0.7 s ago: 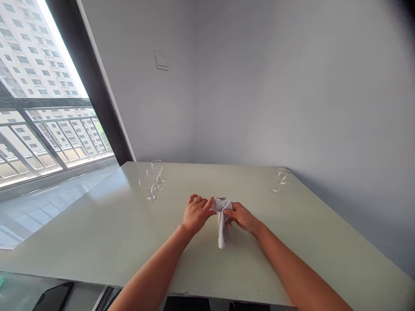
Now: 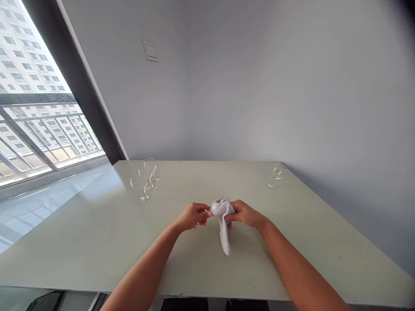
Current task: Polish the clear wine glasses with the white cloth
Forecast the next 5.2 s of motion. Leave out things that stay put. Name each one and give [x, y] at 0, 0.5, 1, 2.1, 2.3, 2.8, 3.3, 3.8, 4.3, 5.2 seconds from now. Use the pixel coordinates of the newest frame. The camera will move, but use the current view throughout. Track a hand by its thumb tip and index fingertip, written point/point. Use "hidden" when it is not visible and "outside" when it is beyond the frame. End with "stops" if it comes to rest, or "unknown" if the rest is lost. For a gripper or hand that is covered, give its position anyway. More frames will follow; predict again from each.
white cloth: [224, 220] [220, 219] [231, 187] [214, 208] [215, 209] [213, 230] [215, 201] [215, 210] [213, 221] [215, 222]
clear wine glass: [216, 209] [215, 207] [209, 196] [213, 196] [216, 197] [206, 201] [198, 201] [199, 197] [195, 196] [201, 202]
left hand: [212, 213]/[211, 215] [211, 213]/[209, 210] [204, 204]/[204, 210] [207, 208]/[206, 191] [211, 214]/[209, 193] [207, 207]/[211, 197] [206, 201]/[202, 194] [205, 200]/[200, 192] [204, 200]/[196, 193] [212, 206]/[208, 200]
right hand: [226, 218]/[223, 219] [222, 218]/[218, 217] [233, 198]/[226, 191] [220, 201]/[211, 199] [212, 207]/[209, 201] [212, 210]/[210, 214] [213, 212]/[212, 209] [215, 207]/[212, 203] [215, 205]/[212, 208] [212, 207]/[212, 209]

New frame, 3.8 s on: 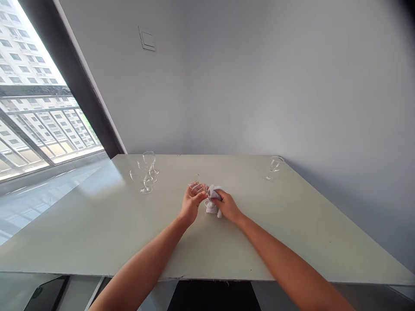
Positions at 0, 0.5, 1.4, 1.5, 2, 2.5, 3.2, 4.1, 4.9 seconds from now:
white cloth: [214, 200] [212, 211] [214, 212] [214, 212] [215, 212] [218, 215] [223, 220] stops
clear wine glass: [198, 187] [194, 187] [201, 193] [201, 193] [191, 187] [192, 188] [228, 181] [261, 166] [262, 167]
left hand: [204, 191]/[199, 184] [203, 191]/[196, 184] [211, 197]/[207, 191] [211, 197]/[207, 191] [202, 190]/[198, 187] [200, 191]/[198, 188] [215, 205]/[208, 191] [215, 211]/[219, 205] [200, 196]/[200, 190]
right hand: [214, 198]/[211, 194] [213, 196]/[211, 199] [211, 197]/[211, 200] [211, 197]/[211, 200] [211, 202]/[210, 201] [218, 193]/[215, 191] [216, 193]/[217, 198] [256, 174]/[255, 176] [220, 199]/[230, 207]

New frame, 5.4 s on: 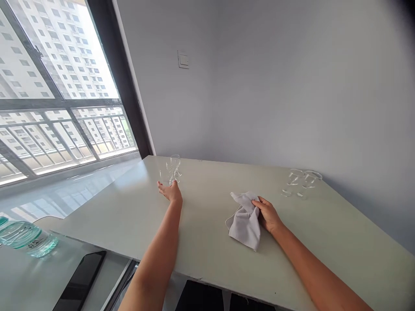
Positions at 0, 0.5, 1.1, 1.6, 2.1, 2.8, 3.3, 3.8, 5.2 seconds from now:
white cloth: [245, 221] [247, 218] [253, 211] [240, 212] [252, 224] [245, 220] [252, 195] [250, 207] [234, 210]
clear wine glass: [167, 177] [192, 185] [230, 198] [236, 202] [242, 210] [243, 210] [227, 197] [243, 210] [216, 189]
right hand: [252, 202]/[252, 201] [256, 198]/[256, 196] [263, 195]/[260, 199] [246, 203]/[243, 213] [249, 217]/[250, 226] [247, 223]/[247, 226] [248, 208]/[247, 204] [252, 201]/[252, 207] [238, 222]/[235, 207]

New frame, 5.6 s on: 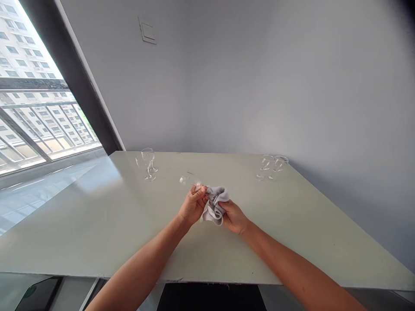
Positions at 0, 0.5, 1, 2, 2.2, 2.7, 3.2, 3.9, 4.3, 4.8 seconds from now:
white cloth: [215, 205] [212, 214] [210, 220] [224, 216] [222, 216] [224, 205] [232, 202] [212, 205] [232, 199] [215, 199]
clear wine glass: [191, 182] [180, 182] [200, 191] [255, 169] stops
clear wine glass: [144, 166] [144, 166] [144, 166] [144, 166] [144, 166] [144, 166] [166, 176] [204, 192] [205, 186] [206, 188]
left hand: [205, 188]/[203, 189] [196, 185]/[188, 182] [213, 199]/[203, 185] [226, 217]/[229, 211] [225, 215]/[226, 210] [185, 185]/[183, 181] unknown
right hand: [217, 200]/[212, 198] [223, 201]/[221, 201] [211, 193]/[210, 194] [252, 179]/[251, 184] [237, 193]/[243, 208] [233, 189]/[232, 190] [241, 186]/[239, 187] [209, 194]/[207, 199] [237, 180]/[234, 189] [215, 203]/[210, 189]

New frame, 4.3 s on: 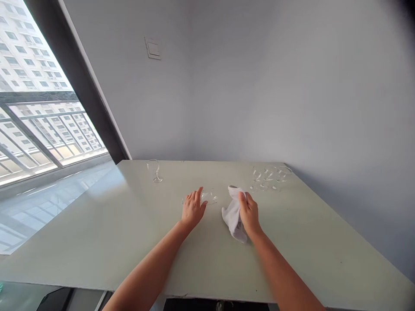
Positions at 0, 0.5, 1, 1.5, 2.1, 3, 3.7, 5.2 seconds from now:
white cloth: [235, 214] [218, 214] [220, 219] [219, 219] [221, 220] [221, 213] [218, 196] [216, 220]
clear wine glass: [208, 199] [209, 200] [214, 204] [216, 206] [218, 209] [217, 206] [213, 201] [206, 198]
left hand: [205, 202]/[203, 189] [205, 206]/[205, 191] [209, 207]/[218, 198] [210, 211]/[216, 201] [212, 215]/[210, 218] [212, 212]/[211, 207] [205, 207]/[208, 205] [212, 202]/[211, 198]
right hand: [239, 195]/[237, 203] [218, 218]/[213, 203] [220, 207]/[217, 207] [221, 208]/[220, 210] [221, 210]/[220, 211] [223, 217]/[217, 208] [213, 212]/[205, 205] [218, 204]/[214, 210]

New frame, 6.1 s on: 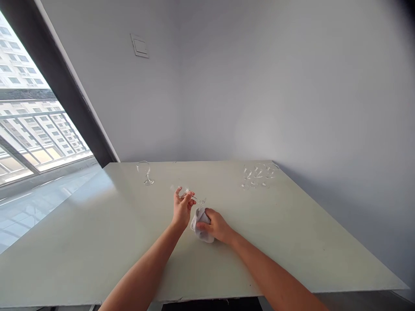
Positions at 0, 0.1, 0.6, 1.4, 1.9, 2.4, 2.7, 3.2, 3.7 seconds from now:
white cloth: [202, 225] [203, 228] [211, 234] [211, 234] [211, 234] [204, 222] [203, 211] [220, 207] [206, 219]
clear wine glass: [184, 194] [182, 194] [207, 209] [237, 175] stops
clear wine glass: [145, 172] [145, 172] [145, 172] [145, 172] [145, 172] [145, 172] [145, 172] [195, 186] [202, 204]
left hand: [190, 193]/[183, 187] [190, 193]/[180, 186] [209, 210]/[200, 194] [210, 214]/[211, 204] [193, 197]/[191, 193] [156, 178]/[142, 175] [155, 175]/[145, 173] [197, 193]/[190, 184] [196, 205]/[197, 194]
right hand: [198, 223]/[200, 220] [200, 223]/[202, 223] [207, 209]/[205, 209] [232, 182]/[232, 186] [216, 196]/[221, 209] [208, 206]/[214, 214] [214, 197]/[215, 205] [232, 190]/[232, 197] [202, 216]/[199, 212]

